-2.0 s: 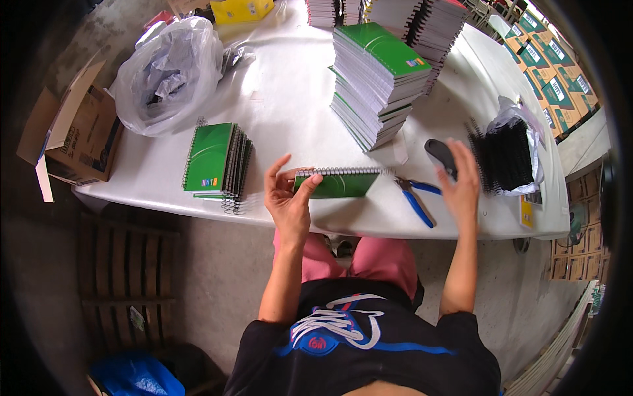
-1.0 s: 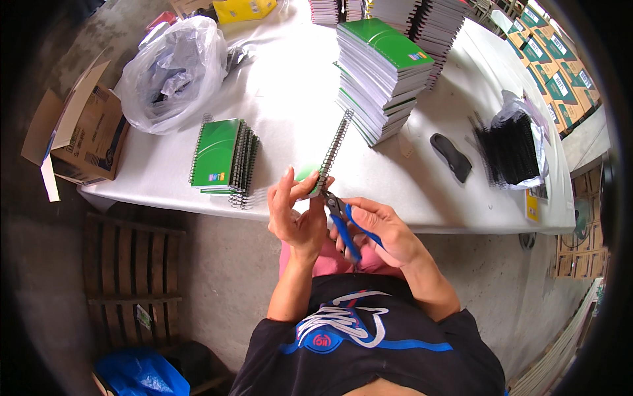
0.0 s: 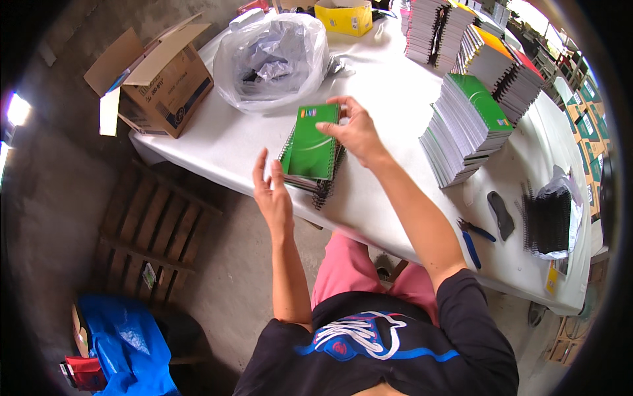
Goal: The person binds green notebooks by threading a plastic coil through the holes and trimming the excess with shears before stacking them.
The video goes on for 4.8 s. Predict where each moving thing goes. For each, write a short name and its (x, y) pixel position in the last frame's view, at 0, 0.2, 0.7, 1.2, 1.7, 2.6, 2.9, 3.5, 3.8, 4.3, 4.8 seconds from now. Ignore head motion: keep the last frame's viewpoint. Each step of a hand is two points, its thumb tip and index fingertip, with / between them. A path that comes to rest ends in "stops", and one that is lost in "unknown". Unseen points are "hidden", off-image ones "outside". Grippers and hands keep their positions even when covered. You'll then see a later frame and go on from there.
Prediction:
green notebook: (481, 101) (481, 101) (481, 101) (492, 96) (422, 196) (402, 210) stops
black plastic spiral coil: hidden hidden hidden hidden hidden (489, 198) (488, 228) stops
left hand: (270, 164)/(260, 153) (278, 168)/(275, 158) (253, 180)/(244, 169) (362, 180)/(336, 154) (391, 187)/(402, 179) (426, 223)/(413, 205) (423, 229)/(421, 194) (422, 234)/(423, 188) stops
right hand: (315, 128)/(324, 107) (313, 135)/(329, 121) (439, 88)/(454, 68) (503, 102)/(512, 107) (499, 197)/(513, 182) (485, 200)/(487, 186) (432, 225)/(431, 207) (445, 220)/(436, 215) (431, 219)/(431, 211) stops

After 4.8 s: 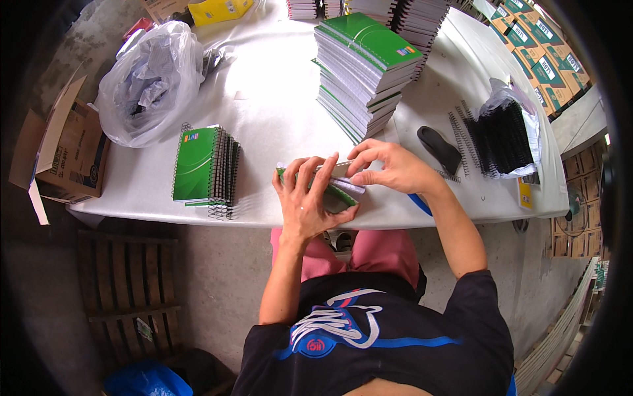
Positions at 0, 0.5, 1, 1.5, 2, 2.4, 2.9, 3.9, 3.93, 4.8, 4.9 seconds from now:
green notebook: (322, 187) (320, 184) (324, 180) (324, 182) (323, 182) (323, 185) (324, 191) (325, 196) (325, 196) (322, 201) (327, 194)
black plastic spiral coil: (460, 143) (460, 143) (460, 143) (460, 143) (460, 143) (460, 143) (460, 143) (460, 143) (460, 143) (459, 138) (466, 127)
white punched paper sheet: hidden hidden hidden hidden hidden (353, 187) (372, 191) (518, 199) (518, 199) (521, 194) (521, 194)
left hand: (351, 202)/(336, 158) (350, 204)/(331, 169) (349, 206)/(337, 164) (350, 208)/(337, 165) (351, 207)/(337, 164) (353, 207)/(335, 166) (357, 205)/(331, 164) (349, 199)/(316, 184) (350, 199)/(317, 184) (360, 197)/(325, 189) (362, 195)/(329, 183)
right hand: (355, 185)/(353, 176) (366, 189)/(354, 174) (370, 190)/(359, 177) (368, 190)/(359, 179) (362, 183)/(362, 175) (358, 194)/(362, 189) (392, 180)/(392, 177) (522, 215)/(524, 209) (523, 214)/(525, 208) (460, 131)/(463, 123) (465, 130)/(467, 125)

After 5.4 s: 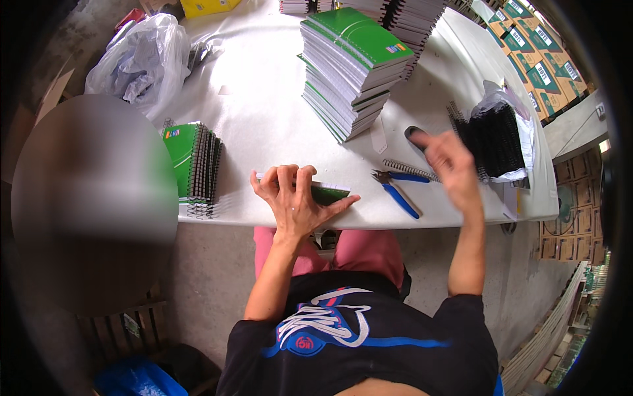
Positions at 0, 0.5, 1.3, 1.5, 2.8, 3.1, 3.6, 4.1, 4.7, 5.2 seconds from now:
green notebook: (309, 189) (309, 186) (313, 187) (317, 186) (323, 192) (332, 193) (332, 194) (335, 193) (318, 166) (314, 166)
blue-handled cutting pliers: (398, 185) (398, 185) (398, 185) (398, 185) (398, 185) (398, 185) (398, 185) (398, 185) (394, 189) (342, 200)
black sole-shaped rubber tool: (423, 145) (423, 145) (423, 145) (423, 145) (363, 183) (366, 159) (351, 160) (349, 163) (424, 146) (424, 146)
black plastic spiral coil: (440, 158) (381, 191) (385, 194) (381, 213) (383, 215) (367, 202) (356, 196) (346, 191) (326, 157) (322, 162)
left hand: (350, 193)/(313, 178) (348, 186)/(313, 176) (345, 197)/(319, 165) (349, 192)/(319, 163) (356, 205)/(320, 180) (350, 200)/(305, 161) (348, 198)/(299, 160) (343, 192)/(300, 160) (305, 174)/(243, 147) (300, 180)/(250, 161)
right hand: (429, 156)/(420, 140) (363, 188)/(354, 180) (368, 195)/(357, 177) (408, 157)/(406, 137) (377, 179)/(363, 169) (366, 172)/(354, 164) (357, 174)/(341, 163) (363, 163)/(354, 149) (388, 197)/(393, 173) (336, 217)/(335, 183)

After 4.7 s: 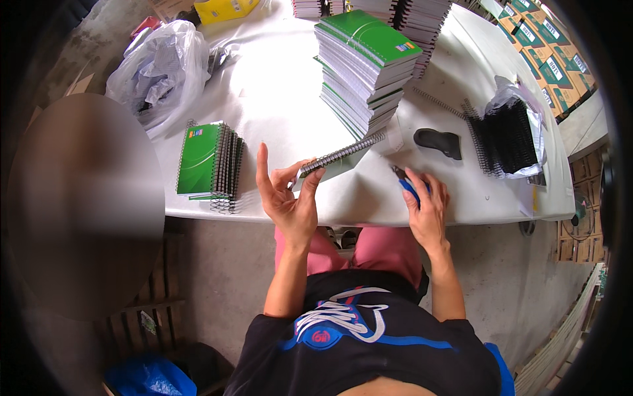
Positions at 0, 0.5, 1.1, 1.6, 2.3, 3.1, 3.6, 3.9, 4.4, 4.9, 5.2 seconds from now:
green notebook: (334, 163) (330, 162) (317, 158) (304, 180) (203, 158) stops
green notebook: (371, 36) (371, 36) (371, 36) (371, 36) (371, 36) (371, 36) (371, 36) (368, 37) (321, 146) (337, 184) (336, 194)
blue-handled cutting pliers: (408, 184) (354, 190) (339, 203) (432, 193) stops
black plastic spiral coil: (439, 103) (439, 103) (439, 103) (439, 103) (439, 103) (439, 103) (439, 103) (439, 103) (439, 103) (435, 93) (442, 144)
black plastic spiral coil: (341, 153) (338, 157) (321, 150) (294, 159) (182, 156) stops
left hand: (322, 171)/(263, 146) (317, 176)/(270, 158) (303, 176)/(254, 164) (241, 191)/(226, 176) (188, 183)/(177, 177) (439, 307)/(475, 268) (437, 339)/(504, 303) (389, 324)/(452, 291) (310, 155)/(304, 137) (369, 201)/(347, 179) (371, 195)/(343, 181)
right hand: (403, 193)/(407, 170) (352, 209)/(350, 177) (360, 207)/(343, 194) (344, 192)/(342, 158) (213, 135)/(212, 125) (319, 217)/(301, 210) (380, 74)/(377, 54) (379, 43)/(393, 36) (363, 168)/(368, 137) (425, 92)/(417, 80) (429, 141)/(419, 127)

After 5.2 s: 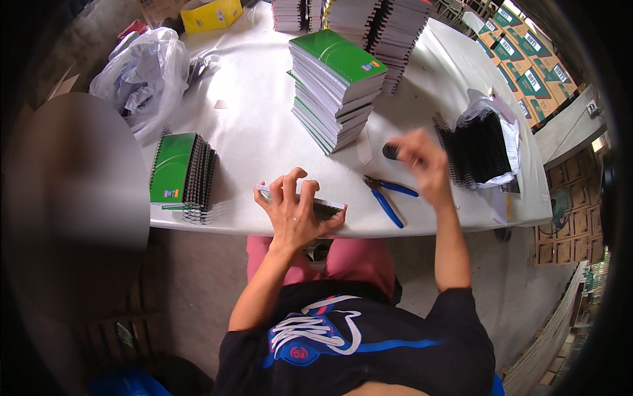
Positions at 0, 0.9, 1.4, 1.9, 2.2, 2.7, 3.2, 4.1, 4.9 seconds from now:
black plastic spiral coil: (412, 156) (414, 180) (414, 180) (414, 180) (414, 180) (414, 180) (414, 180) (414, 180) (373, 210)
white punched paper sheet: hidden hidden hidden hidden (332, 189) (531, 222) (496, 214) (498, 207) (498, 207)
left hand: (342, 206)/(315, 192) (345, 209)/(313, 179) (344, 213)/(308, 179) (343, 212)/(310, 181) (343, 209)/(311, 177) (332, 207)/(306, 180) (331, 204)/(305, 176) (338, 207)/(310, 189) (343, 202)/(317, 189)
right hand: (400, 153)/(391, 139) (347, 197)/(336, 184) (337, 204)/(333, 199) (338, 203)/(333, 195) (348, 189)/(350, 182) (516, 228)/(520, 223) (506, 233)/(506, 228) (398, 165)/(397, 153) (359, 207)/(347, 198)

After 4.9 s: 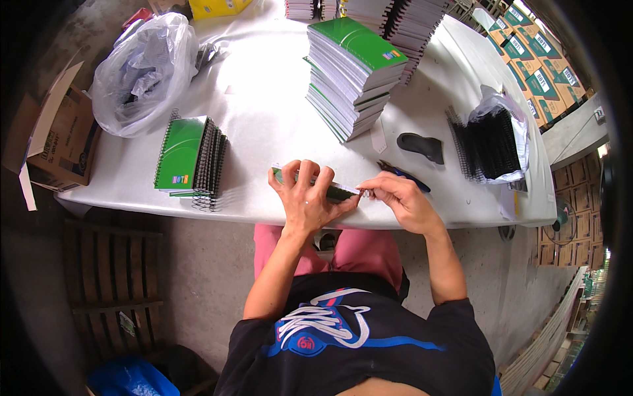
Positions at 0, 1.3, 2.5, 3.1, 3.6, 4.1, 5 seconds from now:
green notebook: (318, 186) (328, 192) (339, 188) (342, 185) (325, 162) (324, 158) (259, 165)
blue-handled cutting pliers: (403, 176) (403, 176) (403, 176) (403, 176) (378, 184) (343, 210) (400, 188)
black sole-shaped rubber tool: (420, 147) (398, 193) (367, 171) (414, 133) (420, 141) stops
black plastic spiral coil: (390, 201) (398, 209) (350, 192) (344, 176) (331, 156) (330, 154) (225, 145)
left hand: (355, 192)/(329, 178) (355, 202)/(318, 183) (354, 196)/(305, 158) (329, 172)/(304, 158) (320, 172)/(258, 143) (317, 179)/(258, 165) (195, 222)/(170, 202)
right hand: (372, 198)/(360, 188) (385, 189)/(375, 178) (358, 167)/(345, 155) (420, 147)/(420, 124) (374, 201)/(377, 170) (348, 221)/(333, 195) (291, 142)/(293, 112)

